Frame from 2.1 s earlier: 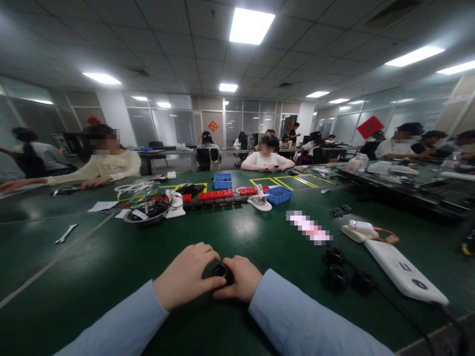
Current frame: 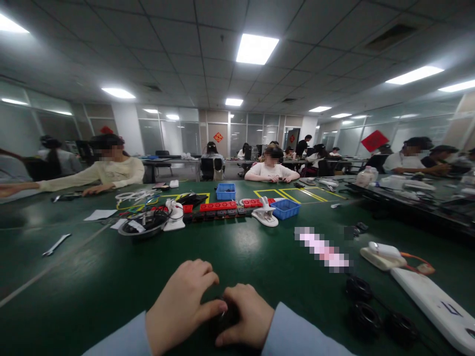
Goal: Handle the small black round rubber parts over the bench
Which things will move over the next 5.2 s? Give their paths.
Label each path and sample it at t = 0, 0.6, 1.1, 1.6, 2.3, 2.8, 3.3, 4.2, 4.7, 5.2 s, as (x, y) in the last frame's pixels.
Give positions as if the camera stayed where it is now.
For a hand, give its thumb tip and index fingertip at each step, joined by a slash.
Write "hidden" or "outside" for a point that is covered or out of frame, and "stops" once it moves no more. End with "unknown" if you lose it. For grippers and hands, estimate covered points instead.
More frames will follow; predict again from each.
black round rubber part: (229, 314) (221, 344) (222, 330) (220, 311) (223, 316) (218, 343) (220, 332) (222, 316) (220, 328) outside
left hand: (228, 301)/(218, 290) outside/(240, 339) outside/(228, 320) (229, 323)/(213, 307) (224, 321)/(226, 299) outside/(229, 339) outside/(219, 327) (243, 322)/(212, 313) (218, 348)/(235, 319) outside
right hand: (215, 351)/(224, 312) outside/(223, 344) outside/(223, 331) (211, 355)/(226, 314) outside/(222, 322) outside/(223, 348) outside/(219, 328) outside/(226, 317) outside/(214, 323) outside/(214, 355)

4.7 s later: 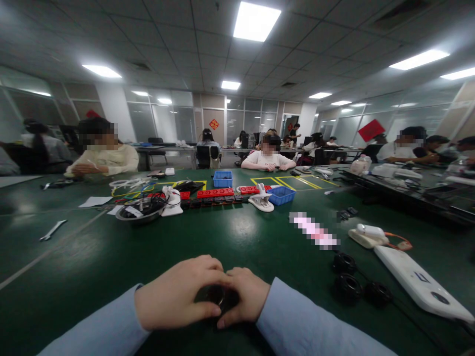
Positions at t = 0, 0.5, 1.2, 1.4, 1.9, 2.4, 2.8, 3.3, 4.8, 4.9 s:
black round rubber part: (219, 298) (218, 327) (219, 297) (220, 286) (221, 282) (221, 311) (222, 307) (222, 288) (222, 304) (222, 304)
left hand: (218, 312)/(233, 290) (205, 349)/(242, 326) (219, 321)/(216, 294) (227, 299)/(213, 284) (231, 296)/(220, 271) (210, 333)/(234, 304) (219, 331)/(231, 300) (226, 307)/(221, 283) (213, 325)/(230, 298) (215, 326)/(225, 295)
right hand: (217, 337)/(214, 295) outside/(214, 320) (210, 340)/(215, 293) (211, 324)/(224, 290) (215, 315)/(223, 287) (226, 347)/(214, 311) (223, 343)/(216, 308) (216, 323)/(224, 288) (223, 339)/(218, 306) (222, 338)/(217, 301)

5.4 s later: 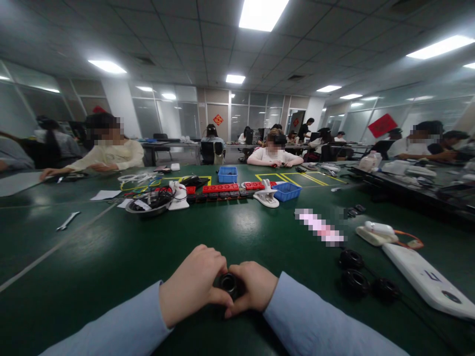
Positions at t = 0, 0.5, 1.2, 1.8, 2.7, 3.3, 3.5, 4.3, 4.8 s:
black round rubber part: (229, 285) (230, 276) (228, 295) (229, 288) (232, 288) (228, 281) (228, 276) (230, 285) (229, 281)
left hand: (233, 308)/(223, 279) (241, 285)/(223, 269) (216, 310)/(238, 290) (223, 307)/(226, 279) (224, 296)/(241, 278) (225, 289)/(226, 278) (235, 282)/(223, 275) (222, 296)/(242, 279) (227, 296)/(225, 275)
right hand: (224, 320)/(230, 285) (223, 308)/(234, 280) (229, 326)/(224, 296) (224, 322)/(230, 289) (228, 314)/(222, 280) (226, 314)/(233, 287) (224, 309)/(233, 281) (229, 314)/(226, 285) (225, 309)/(233, 286)

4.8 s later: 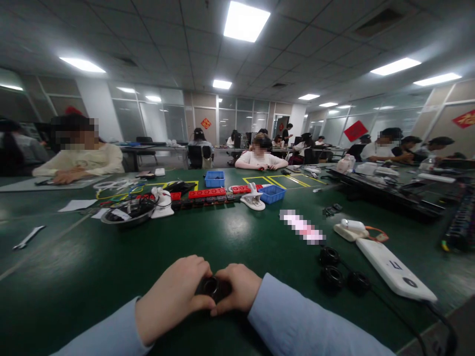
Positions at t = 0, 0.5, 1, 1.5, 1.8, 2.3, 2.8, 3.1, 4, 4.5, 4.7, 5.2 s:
black round rubber part: (213, 289) (214, 281) (215, 286) (215, 285) (215, 283) (215, 284) (216, 308) (212, 299) (212, 303) (215, 301) (214, 300) (214, 287)
left hand: (210, 304)/(208, 283) (216, 294)/(215, 259) (202, 293)/(225, 278) (209, 296)/(221, 276) (217, 295)/(212, 278) (219, 295)/(218, 276) (202, 326)/(232, 299) (208, 325)/(217, 292) (200, 321)/(225, 290) (207, 323)/(216, 296) (210, 320)/(211, 293) (222, 297)/(206, 286)
right hand: (209, 318)/(218, 294) (210, 318)/(212, 275) (215, 313)/(212, 285) (212, 315)/(215, 286) (210, 314)/(218, 284) (213, 316)/(213, 286) (221, 338)/(211, 306) (216, 335)/(213, 300) (218, 330)/(213, 299) (219, 335)/(215, 302) (216, 336)/(217, 303) (208, 321)/(220, 290)

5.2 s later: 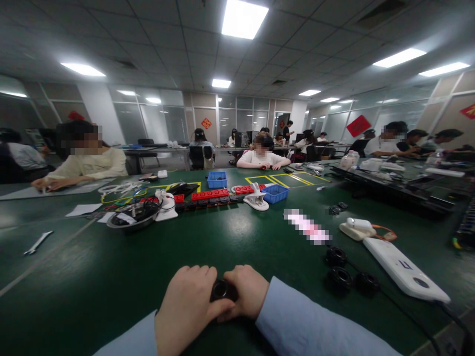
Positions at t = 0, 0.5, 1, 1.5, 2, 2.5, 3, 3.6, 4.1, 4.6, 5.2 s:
black round rubber part: (220, 291) (220, 299) (222, 298) (219, 294) (221, 291) (227, 280) (276, 259) (292, 253) (311, 253) stops
left hand: (229, 301)/(213, 290) (209, 313)/(235, 290) (216, 313)/(232, 290) (223, 312)/(213, 290) (229, 297)/(212, 289) (235, 286)/(218, 279) (288, 266)/(271, 256) (298, 272)/(296, 255) (320, 270)/(306, 240) (320, 267)/(301, 235) (320, 265)/(303, 235)
right hand: (216, 325)/(227, 293) (222, 328)/(219, 296) (222, 330)/(219, 296) (219, 328)/(226, 298) (214, 328)/(229, 294) (221, 304)/(232, 281) (273, 272)/(278, 267) (285, 257)/(288, 254) (310, 245)/(306, 241) (317, 245)/(315, 232) (319, 252)/(310, 238)

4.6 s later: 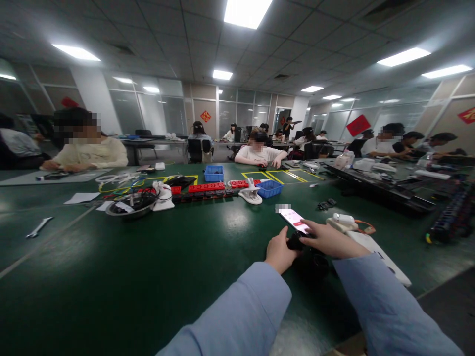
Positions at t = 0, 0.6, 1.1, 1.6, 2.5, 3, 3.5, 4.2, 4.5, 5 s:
black round rubber part: (297, 241) (297, 241) (296, 241) (295, 243) (298, 247) (295, 232) (303, 233) (295, 232) (297, 237) (298, 240)
left hand: (303, 254)/(289, 226) (303, 253)/(290, 226) (304, 252)/(292, 225) (303, 252)/(292, 226) (304, 256)/(294, 228) (297, 242)/(291, 221) (292, 218)/(306, 235) (285, 220)/(296, 239) (284, 228)/(288, 237) (299, 246)/(292, 226)
right hand: (302, 235)/(302, 224) (302, 241)/(296, 229) (298, 234)/(302, 225) (297, 236)/(297, 226) (299, 238)/(297, 226) (292, 233)/(297, 228) (297, 230)/(297, 229) (294, 224)/(298, 226) (297, 241)/(295, 232) (318, 238)/(322, 234)

